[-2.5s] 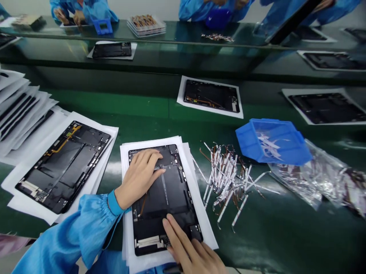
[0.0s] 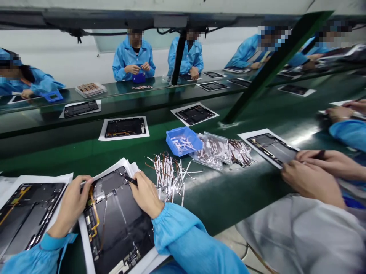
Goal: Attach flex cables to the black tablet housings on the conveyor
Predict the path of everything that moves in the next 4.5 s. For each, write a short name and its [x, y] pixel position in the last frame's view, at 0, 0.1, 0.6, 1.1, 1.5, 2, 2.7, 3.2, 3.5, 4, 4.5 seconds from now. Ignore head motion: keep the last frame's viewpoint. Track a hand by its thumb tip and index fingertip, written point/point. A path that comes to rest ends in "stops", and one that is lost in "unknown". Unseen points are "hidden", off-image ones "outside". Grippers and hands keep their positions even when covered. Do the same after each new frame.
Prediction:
black tablet housing on white sheet: [118, 222] [114, 221] [75, 180] [45, 149] stops
black tweezers: [132, 180] [133, 180] [151, 175] [142, 179] [135, 189] [121, 205] [122, 199] outside outside outside outside
long black flex cable: hidden hidden hidden hidden [126, 219] [126, 219] [128, 229] [124, 259] [126, 265] [132, 253] [129, 251]
right hand: [132, 182]/[131, 181] [128, 180]/[130, 176] [141, 168]/[138, 166] [136, 172]/[131, 174] [132, 185]/[126, 185] [125, 203]/[116, 195] [118, 201]/[116, 200] [123, 273]/outside unknown

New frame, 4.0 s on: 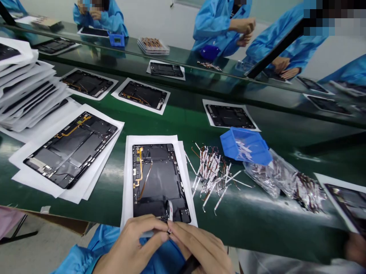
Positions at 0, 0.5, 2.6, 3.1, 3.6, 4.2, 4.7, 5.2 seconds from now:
black tweezers: [190, 265] [183, 261] [277, 145] [183, 195] [182, 196] [184, 196] [177, 236] [166, 179]
long black flex cable: [168, 212] [166, 208] [170, 199] [164, 188] [164, 186] [163, 187] [163, 183] [162, 186]
left hand: [169, 233]/[174, 235] [163, 226]/[169, 229] [159, 179]/[169, 183] [165, 162]/[162, 163] [164, 161]/[162, 163] [163, 161]/[161, 163] [160, 155]/[165, 149] [149, 139]/[150, 135]
right hand: [187, 242]/[169, 225] [181, 234]/[167, 219] [263, 139]/[258, 144] [183, 184]/[178, 177] [185, 188]/[177, 178] [187, 188]/[176, 177] [176, 219]/[163, 205] [178, 180]/[158, 167]

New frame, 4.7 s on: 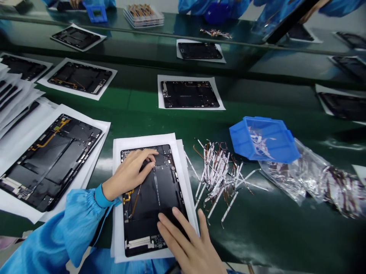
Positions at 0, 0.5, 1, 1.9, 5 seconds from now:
black tablet housing on white sheet: [153, 198] [153, 198] [153, 197] [153, 200] [142, 89]
black tweezers: [173, 269] [160, 192] [177, 272] hidden hidden
left hand: [152, 162]/[158, 155] [139, 143]/[140, 137] [140, 143]/[139, 144] [138, 144]/[138, 148] [120, 84]/[115, 83]
right hand: [173, 244]/[158, 224] [175, 192]/[151, 177] [184, 246]/[159, 231] [188, 201]/[185, 181] unknown

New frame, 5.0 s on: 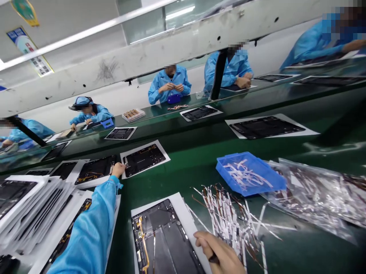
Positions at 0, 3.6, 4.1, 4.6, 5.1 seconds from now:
black tablet housing on white sheet: [143, 158] [70, 192] stops
black tweezers: hidden [220, 215] [233, 222] [227, 215] outside
thin copper flex cable with white backing: hidden hidden hidden [204, 204] [266, 264]

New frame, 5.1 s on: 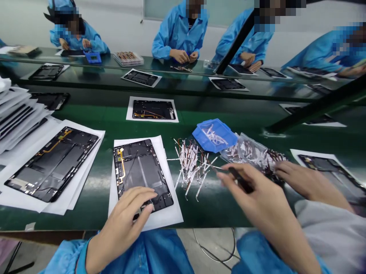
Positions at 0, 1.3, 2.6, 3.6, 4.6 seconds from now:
black tweezers: [239, 179] [153, 201] [156, 203] [142, 181] [141, 181]
thin copper flex cable with white backing: [213, 167] [125, 180] [140, 190] [133, 172] [132, 170]
left hand: [150, 206]/[158, 195] [129, 184]/[134, 181] [129, 215]/[133, 207] [116, 192]/[118, 193] [117, 192]/[118, 193]
right hand: [216, 178]/[217, 174] [137, 203]/[140, 201] [144, 203]/[148, 201] [129, 183]/[135, 181] [128, 183]/[134, 181]

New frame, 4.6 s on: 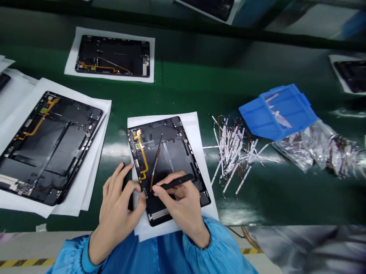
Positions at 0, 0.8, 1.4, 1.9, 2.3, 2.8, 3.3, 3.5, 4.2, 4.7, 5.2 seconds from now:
black tweezers: [173, 183] [174, 184] [170, 172] [187, 190] [155, 201] [172, 218] [170, 229] [167, 228] [165, 262] [343, 109] [162, 210]
thin copper flex cable with white backing: [156, 163] [156, 165] [131, 214] [140, 208] [140, 207] [153, 224] [152, 223] [150, 221] hidden hidden [137, 184]
left hand: [138, 191]/[139, 193] [138, 192]/[139, 192] [128, 225]/[137, 214] [130, 231]/[140, 217] [132, 222]/[140, 211] [149, 219]/[153, 216] [147, 222]/[152, 208] [145, 220]/[149, 209] [125, 207]/[135, 193] [142, 209]/[139, 189] [124, 248]/[127, 174]
right hand: [155, 185]/[163, 182] [155, 185]/[164, 184] [151, 174]/[158, 170] [170, 182]/[163, 183] [147, 196]/[143, 198] [153, 216]/[153, 219] [157, 216]/[154, 221] [154, 216]/[151, 222] [159, 239]/[139, 236] [340, 91]/[331, 103] [159, 198]/[145, 186]

